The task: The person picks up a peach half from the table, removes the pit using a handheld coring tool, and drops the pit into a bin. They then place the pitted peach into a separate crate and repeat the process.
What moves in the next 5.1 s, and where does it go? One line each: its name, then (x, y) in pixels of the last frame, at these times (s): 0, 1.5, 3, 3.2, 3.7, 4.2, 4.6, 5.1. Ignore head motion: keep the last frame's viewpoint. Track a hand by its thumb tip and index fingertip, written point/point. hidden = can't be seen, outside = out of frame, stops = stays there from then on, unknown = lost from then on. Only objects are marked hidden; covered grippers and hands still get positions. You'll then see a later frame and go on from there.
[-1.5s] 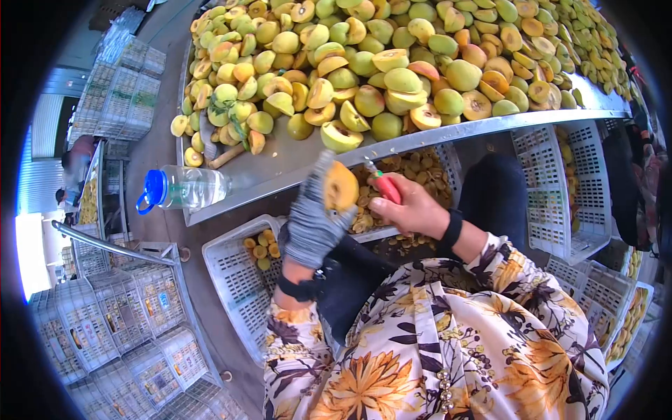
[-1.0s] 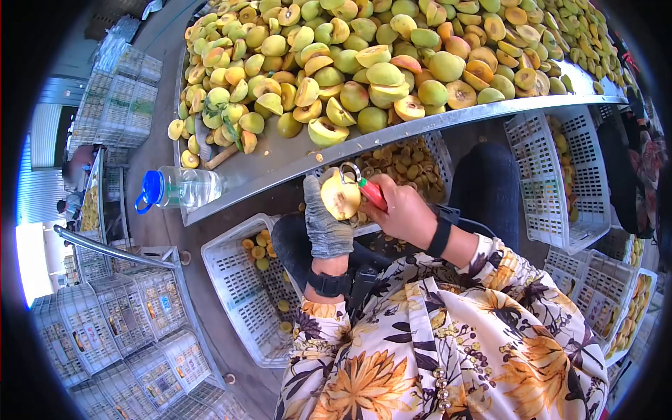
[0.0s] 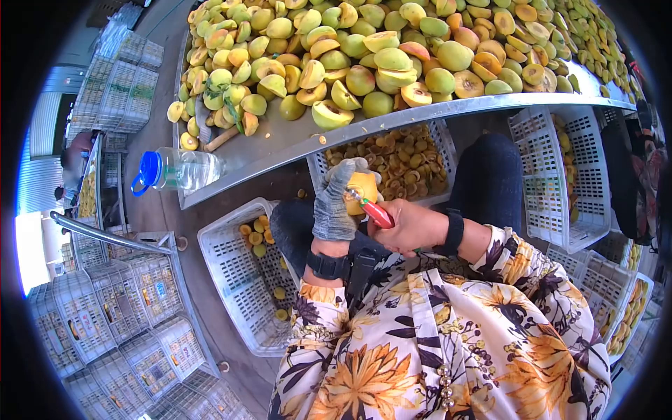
red-handled coring tool: (374, 211) (376, 146) (384, 192) (390, 159) (377, 156) (377, 155) (375, 176) (372, 194)
yellow peach half: (332, 115) (342, 153) (344, 174) (358, 192) (338, 167) (347, 159) (351, 160) (356, 174)
left hand: (345, 167)/(358, 165) (340, 154)/(319, 126) (308, 143)/(343, 144) (319, 135)/(366, 146) (289, 155)/(326, 142) (326, 150)/(336, 135) (328, 150)/(335, 137) (334, 147)/(350, 142)
right hand: (376, 236)/(374, 232) (356, 164)/(358, 147) (374, 214)/(375, 201) (380, 188)/(388, 161) (356, 170)/(363, 172) (359, 168)/(366, 175) (370, 194)/(383, 184) (378, 210)/(381, 199)

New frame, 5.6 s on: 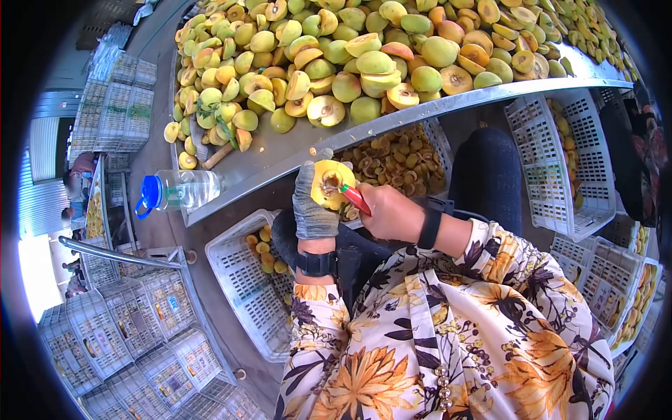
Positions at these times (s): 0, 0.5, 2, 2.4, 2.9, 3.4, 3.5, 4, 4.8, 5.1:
red-handled coring tool: (353, 196) (361, 183) (332, 211) (337, 217) (344, 199) (341, 194) (343, 198) (346, 207) stops
yellow peach half: (332, 184) (330, 177) (322, 196) (326, 199) (337, 224) (313, 195) (313, 196) (323, 193) stops
left hand: (303, 165)/(326, 155) (294, 167)/(319, 150) (306, 177)/(305, 173) (302, 183)/(314, 175) (286, 190)/(321, 167) (282, 189)/(303, 174) (281, 189)/(300, 176) (300, 188)/(307, 173) (300, 177)/(316, 171) (302, 178)/(316, 169)
right hand: (363, 214)/(358, 205) (369, 201)/(373, 189) (336, 234)/(339, 229) (342, 236)/(344, 226) (339, 221)/(348, 194) (332, 208)/(340, 196) (338, 214)/(346, 198) (352, 215)/(356, 206) (357, 216)/(357, 204) (352, 214)/(358, 203)

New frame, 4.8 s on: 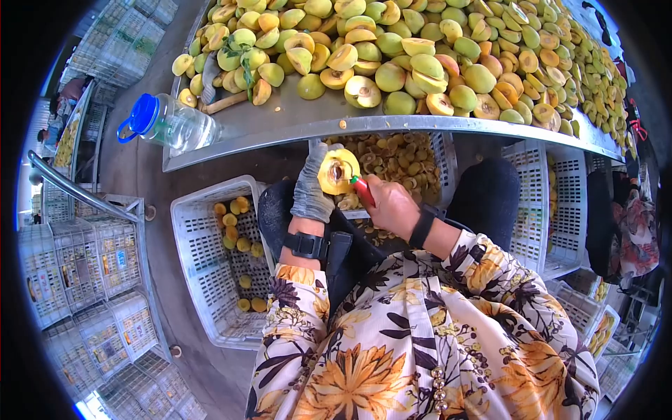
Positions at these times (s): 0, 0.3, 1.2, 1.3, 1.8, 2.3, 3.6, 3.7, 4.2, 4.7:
red-handled coring tool: (361, 190) (360, 188) (357, 193) (379, 161) (402, 155) (380, 172) (365, 181) (363, 182) (361, 195) (362, 189)
yellow peach half: (338, 172) (342, 173) (336, 176) (350, 187) (371, 167) (351, 182) (342, 169) (344, 169) (347, 180) (347, 174)
left hand: (320, 147)/(336, 146) (323, 148)/(337, 145) (311, 142)/(342, 145) (321, 143)/(357, 149) (343, 158)/(358, 144) (320, 145)/(349, 156) (312, 148)/(328, 142) (315, 148)/(332, 142) (335, 153)/(343, 150) (333, 154)/(340, 149)
right hand: (367, 204)/(370, 191) (363, 200)/(372, 190) (354, 207)/(360, 187) (365, 186)/(377, 158) (375, 164)/(386, 167) (365, 186)/(373, 181) (367, 195)/(373, 180) (366, 196)/(374, 186) (368, 211)/(371, 199) (367, 203)/(370, 192)

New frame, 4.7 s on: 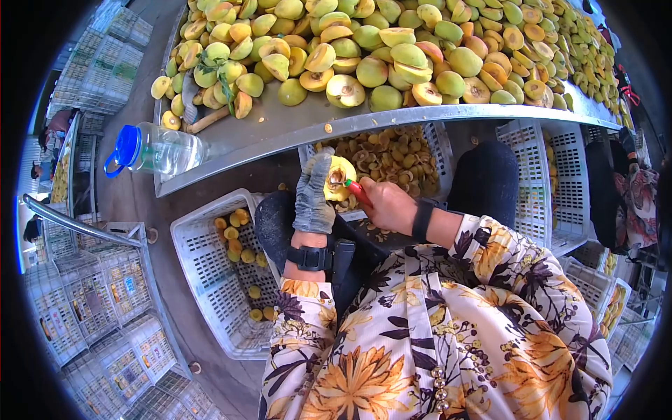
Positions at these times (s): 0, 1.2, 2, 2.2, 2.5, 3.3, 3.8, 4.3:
red-handled coring tool: (356, 191) (344, 198) (338, 198) (348, 197) (343, 200) (353, 205) (371, 159) (370, 155)
yellow peach half: (338, 178) (332, 183) (324, 176) (328, 184) (326, 179) (327, 179) (327, 179) (346, 178)
left hand: (321, 160)/(328, 154) (321, 157)/(327, 154) (319, 158)/(312, 149) (318, 160)/(312, 145) (322, 159)/(321, 154) (303, 155)/(308, 143) (285, 155)/(319, 147) (311, 156)/(341, 148)
right hand: (363, 205)/(364, 194) (352, 219)/(352, 211) (340, 222)/(340, 215) (354, 205)/(353, 197) (349, 219)/(349, 213) (367, 213)/(364, 200) (358, 184)/(364, 158) (354, 174)/(361, 173)

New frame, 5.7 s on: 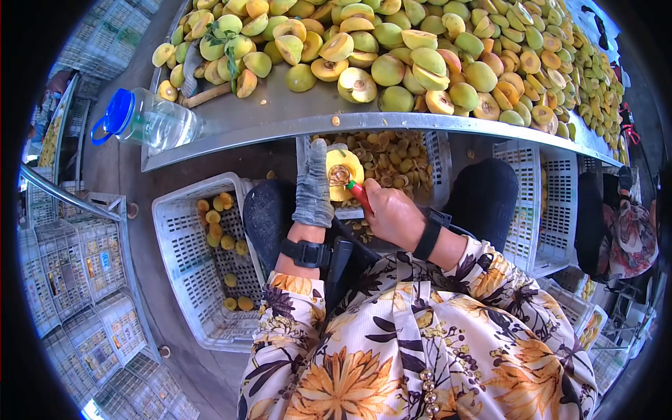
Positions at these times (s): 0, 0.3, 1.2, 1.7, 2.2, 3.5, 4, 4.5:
red-handled coring tool: (358, 194) (360, 198) (371, 191) (375, 185) (373, 185) (351, 188) (343, 191) (337, 192)
yellow peach half: (342, 174) (346, 180) (341, 167) (340, 167) (345, 170) (335, 169) (332, 168) (329, 165)
left hand: (319, 144)/(323, 137) (326, 147)/(342, 147) (315, 148)/(331, 140) (309, 144)/(325, 142) (330, 151)/(333, 145) (315, 148)/(319, 147) (314, 141)/(317, 139) (307, 141)/(317, 140)
right hand: (369, 208)/(371, 196) (373, 213)/(374, 200) (361, 210)/(376, 181) (373, 195)/(383, 182) (374, 197)/(384, 187) (358, 202)/(362, 192) (348, 210)/(350, 202) (341, 203)/(344, 197)

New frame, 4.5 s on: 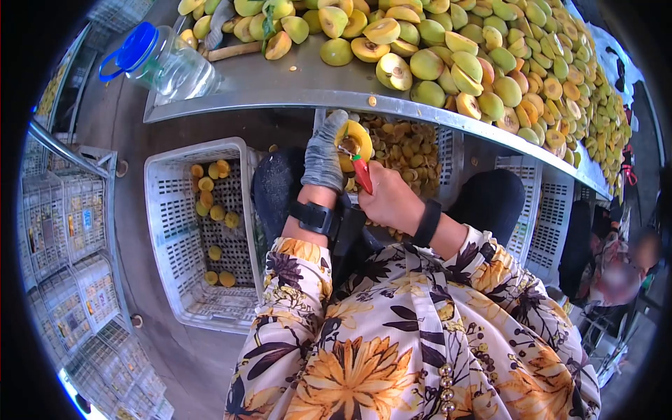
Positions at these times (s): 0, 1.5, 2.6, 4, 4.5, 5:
red-handled coring tool: (361, 172) (373, 186) (370, 182) (365, 181) (415, 173) (427, 177)
yellow peach half: (353, 145) (368, 157) (364, 155) (362, 151) (349, 139) (306, 170)
left hand: (336, 116)/(344, 118) (366, 129)/(367, 127) (357, 121)/(367, 119) (353, 120)/(356, 113) (311, 114)/(342, 115) (260, 148)/(306, 135)
right hand: (363, 185)/(367, 179) (369, 205)/(373, 200) (366, 210)/(367, 206) (365, 205)/(362, 198) (416, 183)/(413, 172) (415, 189)/(417, 181)

